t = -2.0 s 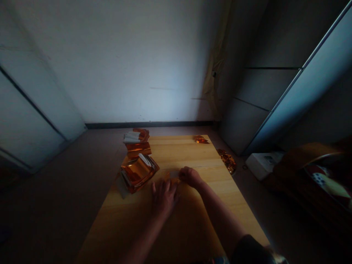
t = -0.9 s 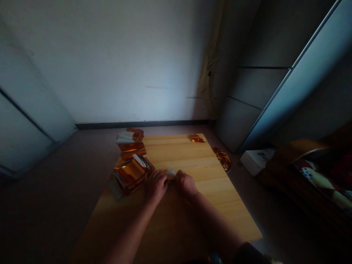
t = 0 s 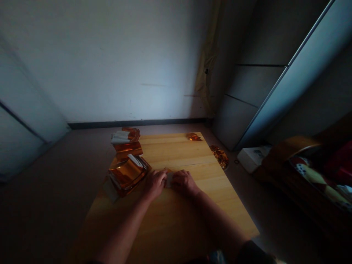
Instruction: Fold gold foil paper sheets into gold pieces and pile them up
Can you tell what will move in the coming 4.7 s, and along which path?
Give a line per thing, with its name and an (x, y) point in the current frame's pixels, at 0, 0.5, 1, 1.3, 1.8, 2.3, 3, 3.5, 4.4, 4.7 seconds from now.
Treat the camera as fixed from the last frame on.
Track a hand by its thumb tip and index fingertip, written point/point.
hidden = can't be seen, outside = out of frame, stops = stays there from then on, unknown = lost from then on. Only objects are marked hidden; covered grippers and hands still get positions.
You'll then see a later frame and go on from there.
right hand: (171, 187)/(171, 185) (170, 188)/(170, 183) (168, 184)/(169, 187) (172, 183)/(167, 183) (170, 183)/(168, 183) (169, 182)/(169, 179) (169, 181)/(168, 179) (168, 181)/(170, 178) (173, 179)/(172, 180) (171, 184)/(171, 186)

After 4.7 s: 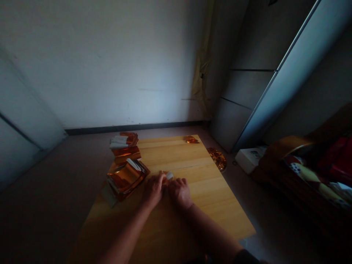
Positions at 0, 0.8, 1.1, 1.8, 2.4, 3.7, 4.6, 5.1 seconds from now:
left hand: (163, 184)/(167, 176) (165, 181)/(169, 179) (165, 181)/(169, 178) (164, 181)/(165, 184) (163, 185)/(168, 183) (163, 176)/(166, 171) (165, 175)/(166, 176) (164, 177)/(166, 179)
right hand: (170, 187)/(170, 189) (171, 183)/(173, 184) (170, 183)/(171, 185) (169, 183)/(170, 184) (175, 182)/(174, 184) (179, 177)/(177, 177) stops

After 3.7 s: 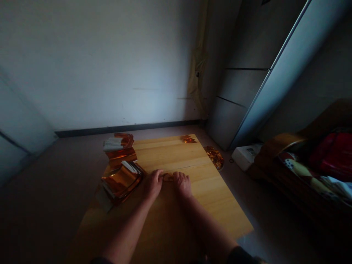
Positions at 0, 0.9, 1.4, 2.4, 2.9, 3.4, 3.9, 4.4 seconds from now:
left hand: (160, 177)/(163, 172) (162, 176)/(163, 177) (161, 179)/(163, 181) (161, 180)/(162, 182) (161, 178)/(162, 182) (162, 180)/(162, 184) (163, 180)/(165, 183) (168, 181)/(171, 179)

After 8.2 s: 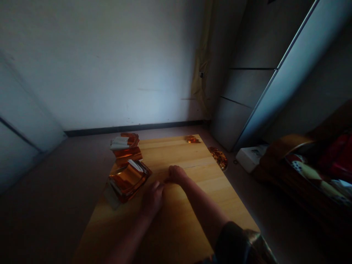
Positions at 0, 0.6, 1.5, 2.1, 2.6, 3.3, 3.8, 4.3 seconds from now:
folded gold foil paper sheet: (167, 180) (168, 180) (170, 177) (172, 174) stops
left hand: (161, 189)/(164, 188) (164, 186)/(163, 189) (166, 180)/(168, 179) (165, 177)/(166, 179) (166, 175)/(166, 176) (166, 174)/(167, 172) stops
right hand: (166, 182)/(169, 174) (173, 174)/(170, 173) (174, 173)/(172, 171) (178, 175)/(177, 175) (179, 172)/(176, 173) stops

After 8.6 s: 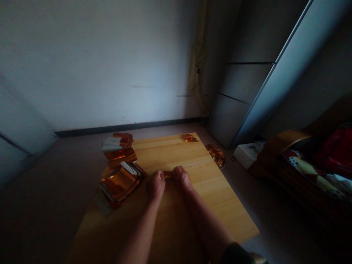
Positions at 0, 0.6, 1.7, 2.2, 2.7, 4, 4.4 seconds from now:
folded gold foil paper sheet: (168, 175) (168, 172) (171, 173) (177, 165) (194, 144) (193, 143) (191, 141)
left hand: (162, 173)/(163, 174) (161, 173)/(162, 168) (161, 175)/(164, 172) (162, 176)/(164, 171) (162, 177)/(165, 175) (162, 177)/(165, 176) (150, 174)/(153, 174)
right hand: (175, 171)/(174, 175) (176, 170)/(174, 174) (181, 172)/(178, 172) (188, 164)/(185, 163) (202, 146)/(200, 145) (198, 148)/(197, 146) (181, 171)/(178, 170)

